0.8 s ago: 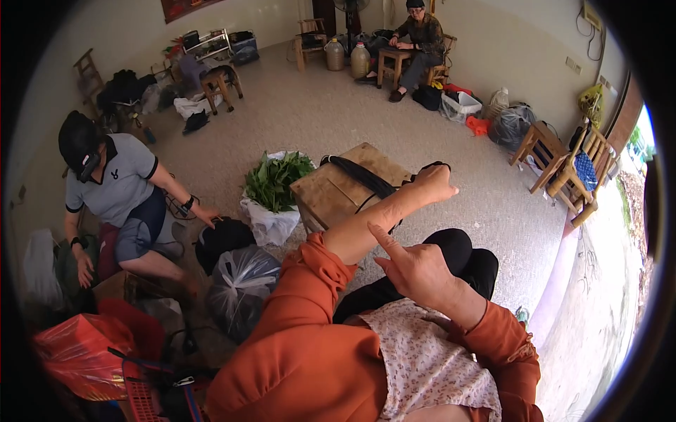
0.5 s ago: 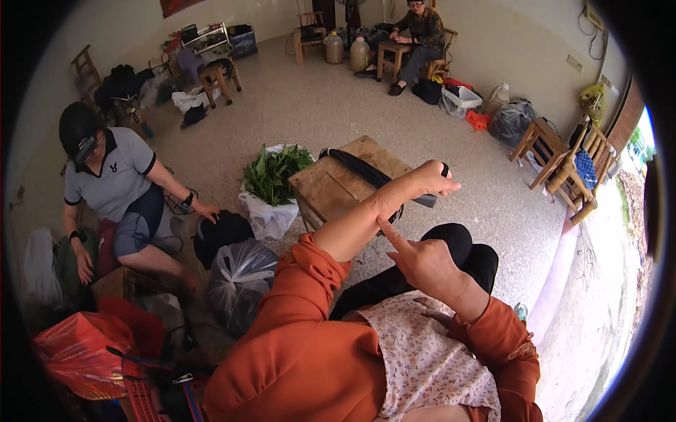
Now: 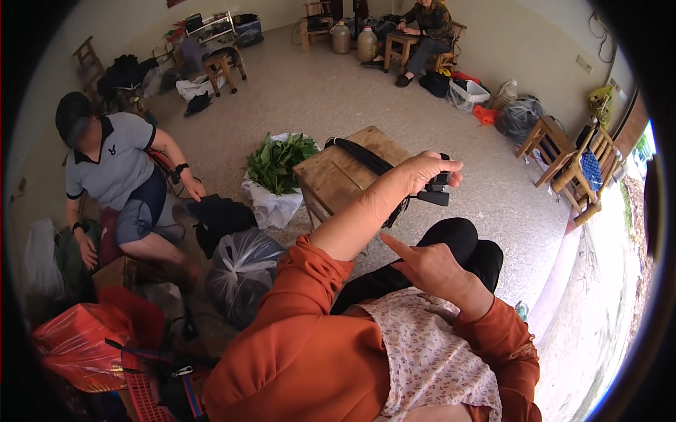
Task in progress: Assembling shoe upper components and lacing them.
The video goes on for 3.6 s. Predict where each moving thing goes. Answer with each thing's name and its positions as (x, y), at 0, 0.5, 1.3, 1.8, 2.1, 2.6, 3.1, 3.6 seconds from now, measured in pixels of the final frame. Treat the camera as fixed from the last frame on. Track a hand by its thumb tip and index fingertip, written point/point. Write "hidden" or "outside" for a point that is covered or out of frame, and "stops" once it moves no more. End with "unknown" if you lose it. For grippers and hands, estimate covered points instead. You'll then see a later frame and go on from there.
black wrist camera with strap: (435, 190) (442, 229) (462, 267) (461, 250) (446, 264) (451, 270) (440, 281) (439, 261)
black wrist camera with strap: hidden (463, 283) (482, 298) (476, 272) (467, 274) (481, 297) (473, 299) (469, 310)
left hand: (462, 164)/(459, 171) (460, 202)/(463, 214) (484, 229)/(482, 249) (459, 212)/(468, 221) (453, 251)/(452, 245) (431, 294)/(442, 268) (428, 285)/(432, 283) (435, 270)/(442, 248)
right hand: (400, 268)/(391, 236) (495, 281)/(499, 268) (503, 264)/(496, 256) (496, 262)/(492, 253) (489, 275)/(489, 265) (493, 309)/(497, 299) (490, 291)/(483, 299) (460, 327)/(475, 303)

